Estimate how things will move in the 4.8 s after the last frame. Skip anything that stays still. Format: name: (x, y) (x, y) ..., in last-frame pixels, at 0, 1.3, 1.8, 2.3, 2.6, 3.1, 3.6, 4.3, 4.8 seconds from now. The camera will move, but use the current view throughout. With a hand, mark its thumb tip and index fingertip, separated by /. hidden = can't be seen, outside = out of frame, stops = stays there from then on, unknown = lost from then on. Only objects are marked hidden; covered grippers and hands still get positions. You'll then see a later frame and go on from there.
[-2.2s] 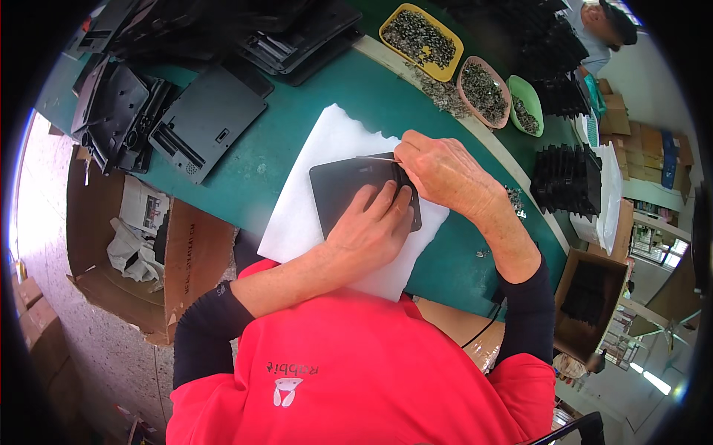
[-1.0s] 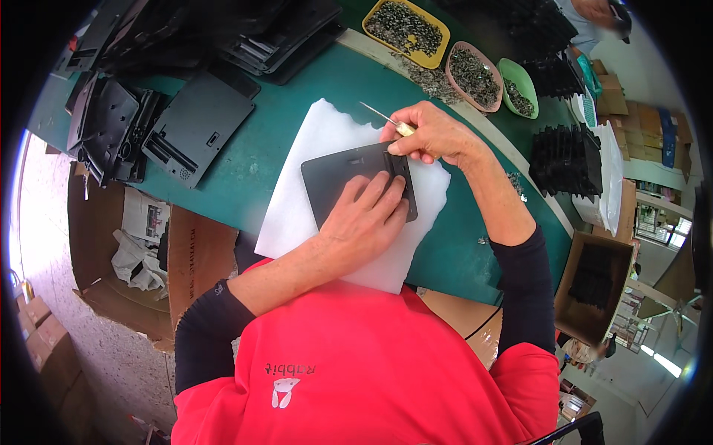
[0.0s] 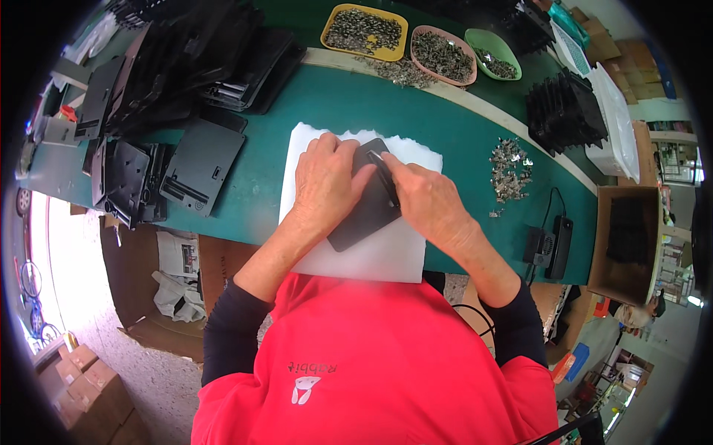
black plastic plate: (354, 195) (353, 198) (353, 198) (356, 197) (354, 200) (345, 202) (371, 187) (364, 173) (362, 173)
yellow-handled screwdriver: (385, 162) (379, 164) (381, 165) (380, 163) hidden hidden hidden (414, 205) (406, 210)
left hand: (365, 167)/(354, 144) (366, 170)/(358, 149) (368, 168)/(360, 149) (368, 169)/(361, 150) (366, 173)/(362, 153) (353, 158)/(343, 145) (364, 146)/(361, 146) (382, 217)/(390, 201) (386, 210)/(389, 198)
right hand: (399, 182)/(389, 155) (400, 194)/(379, 158) (394, 197)/(383, 159) (395, 196)/(387, 158) (390, 197)/(386, 178) (355, 178)/(347, 167) (416, 168)/(410, 177) (421, 214)/(420, 217) (408, 215)/(412, 215)

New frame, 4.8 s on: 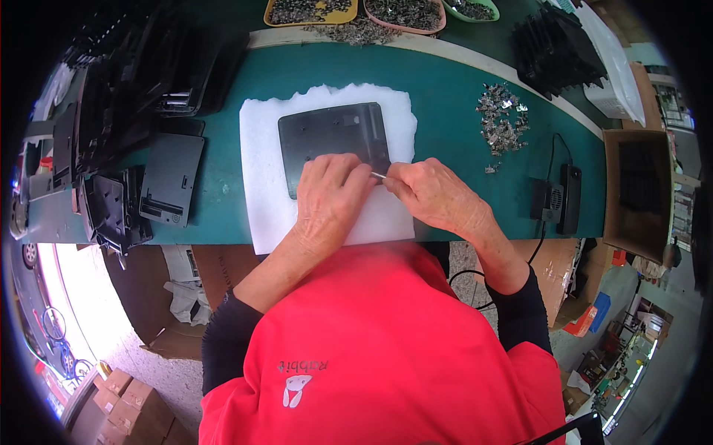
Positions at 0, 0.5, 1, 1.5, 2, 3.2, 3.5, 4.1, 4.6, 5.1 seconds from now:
black plastic plate: (333, 148) (331, 145) (334, 145) (339, 149) (342, 154) (346, 149) (342, 150) (365, 98) (579, 19) (565, 30)
yellow-handled screwdriver: (389, 179) (386, 182) (407, 169) (431, 154) (400, 155) (403, 112) (403, 88) (445, 102) (618, 84) (594, 69)
left hand: (366, 182)/(366, 169) (364, 185)/(367, 173) (361, 190)/(371, 171) (373, 193)/(366, 159) (374, 195)/(365, 160) (384, 178)/(377, 144) (386, 180)/(380, 138) (380, 145)/(389, 106) (451, 145)/(479, 111) (424, 132)/(436, 104)
right hand: (391, 184)/(398, 183) (394, 188)/(400, 192) (409, 162)/(405, 160) (418, 155)/(416, 143) (383, 154)/(382, 138) (381, 125)/(380, 121) (374, 99)/(382, 98) (424, 99)/(407, 115) (596, 59)/(596, 61) (593, 69)/(592, 55)

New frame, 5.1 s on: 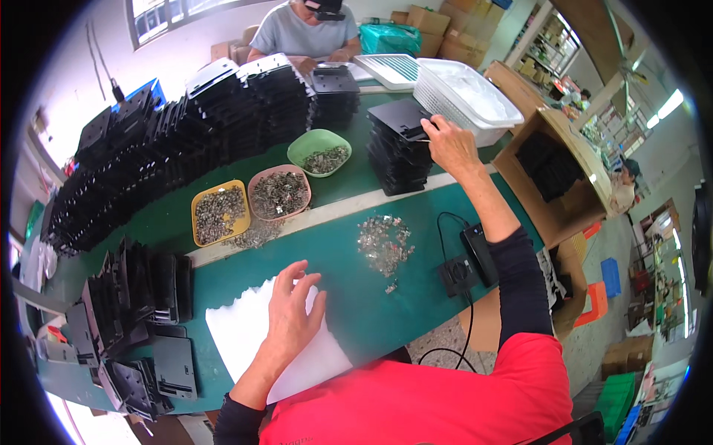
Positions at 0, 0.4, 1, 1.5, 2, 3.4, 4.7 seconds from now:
black plastic plate: (402, 117) (401, 117) (388, 124) (391, 126) (404, 131) (406, 125) (372, 82)
yellow-handled screwdriver: (429, 140) (428, 143) (353, 295) (340, 301) stops
stack of black plastic plates: (400, 152) (400, 152) (400, 152) (397, 147) (406, 143) (405, 137) (376, 98)
left hand: (319, 295)/(316, 275) (300, 308)/(297, 292) (355, 119)/(343, 146) (383, 113)/(365, 127) (392, 123)/(352, 128) (399, 122)/(383, 141) (360, 85)/(363, 111)
right hand: (434, 135)/(427, 124) (433, 144)/(430, 130) (359, 292)/(363, 279) (412, 112)/(397, 127) (425, 129)/(409, 130) (419, 143)/(409, 147) (409, 96)/(395, 105)

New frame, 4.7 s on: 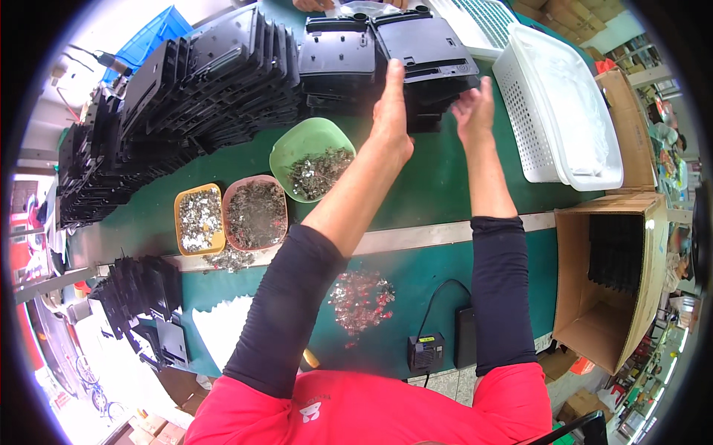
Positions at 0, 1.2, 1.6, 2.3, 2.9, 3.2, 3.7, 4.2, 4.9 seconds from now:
black plastic plate: (426, 47) (233, 278) (233, 278) (233, 278) hidden hidden hidden hidden hidden
yellow-handled screwdriver: (306, 354) (306, 354) (306, 354) (320, 320) (325, 324) (398, 315) (338, 286) (348, 289) (358, 291)
stack of black plastic plates: (427, 72) (353, 160) stops
black plastic plate: (170, 340) (170, 340) (170, 340) (171, 333) (260, 353) (264, 349) (278, 343) stops
white foam sheet: (239, 339) (239, 339) (250, 338) (261, 327) stops
left hand: (392, 61)/(402, 87) (343, 379)/(343, 361) (231, 364)/(229, 357) (181, 346)/(173, 338) (242, 354)/(246, 354) (267, 371)/(253, 349) (283, 369)/(266, 345) (293, 368)/(278, 340) (284, 371)/(266, 334)
right hand: (483, 77)/(460, 79) outside outside (323, 325)/(335, 319) (319, 333)/(322, 324) (376, 320)/(401, 310) (326, 290)/(332, 281) (334, 297)/(340, 292) (339, 299)/(342, 296)

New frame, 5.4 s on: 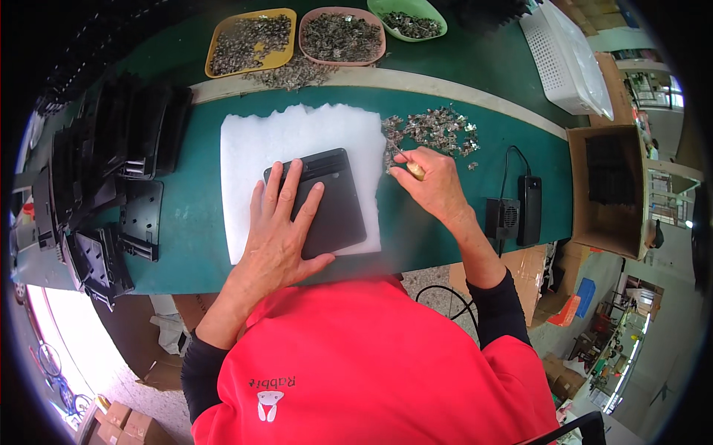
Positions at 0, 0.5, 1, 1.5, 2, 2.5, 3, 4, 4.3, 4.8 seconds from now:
yellow-handled screwdriver: (409, 164) (421, 167) (345, 216) (340, 197) (380, 151) (367, 149) (361, 155) (360, 175) (355, 175) (354, 177)
small metal clip: hidden hidden (353, 222) (359, 194) (365, 171) (355, 162) (353, 159) hidden hidden hidden
left hand: (322, 257)/(320, 184) (336, 220)/(332, 189) (336, 200)/(347, 198) (326, 221)/(311, 204) (346, 225)/(334, 178) (353, 225)/(331, 179) (354, 223)/(330, 176) (345, 223)/(341, 172) (347, 223)/(344, 174) (346, 225)/(344, 178)
right hand: (395, 170)/(400, 159) (401, 174)/(406, 167) (351, 200)/(346, 200) (332, 213)/(333, 214) (365, 165)/(366, 171) (358, 159)/(363, 164) (353, 158)/(362, 160) (372, 188)/(361, 168) (370, 194)/(358, 168) (369, 211)/(361, 173)

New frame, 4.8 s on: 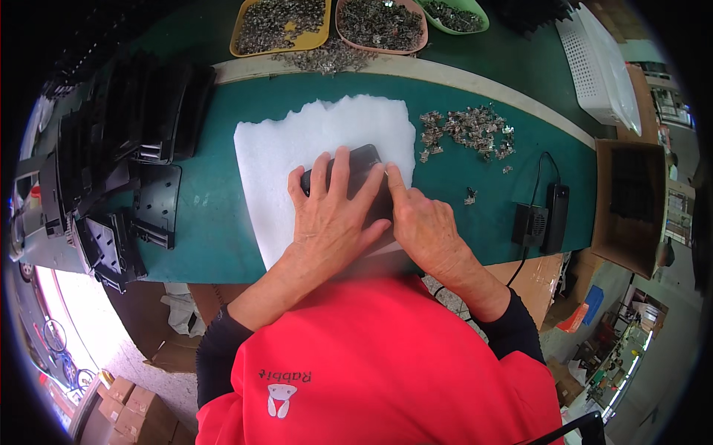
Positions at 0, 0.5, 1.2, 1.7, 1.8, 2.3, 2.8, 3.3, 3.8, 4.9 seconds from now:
yellow-handled screwdriver: (388, 171) (385, 165) (369, 176) (373, 173) (374, 174) (373, 176) (374, 177) (375, 179) (374, 176) (317, 176)
black plastic plate: (355, 201) (351, 200) (357, 218) (358, 219) (359, 219) (358, 218) (359, 219) (362, 220) (361, 217) (353, 189)
white foam sheet: (326, 180) (326, 180) (320, 199) stops
left hand: (376, 220)/(379, 172) (374, 215)/(372, 166) (362, 219)/(348, 174) (365, 219)/(366, 174) (365, 221)/(366, 176) (367, 221)/(366, 178) (367, 221)/(365, 175) (368, 224)/(365, 177) (366, 220)/(365, 173) (317, 193)/(296, 185)
right hand: (400, 207)/(395, 166) (399, 197)/(395, 178) (388, 213)/(379, 175) (398, 210)/(379, 171) (398, 212)/(379, 170) (396, 212)/(377, 177) (394, 213)/(380, 173) (394, 220)/(379, 175) (390, 221)/(382, 177) (344, 206)/(325, 172)

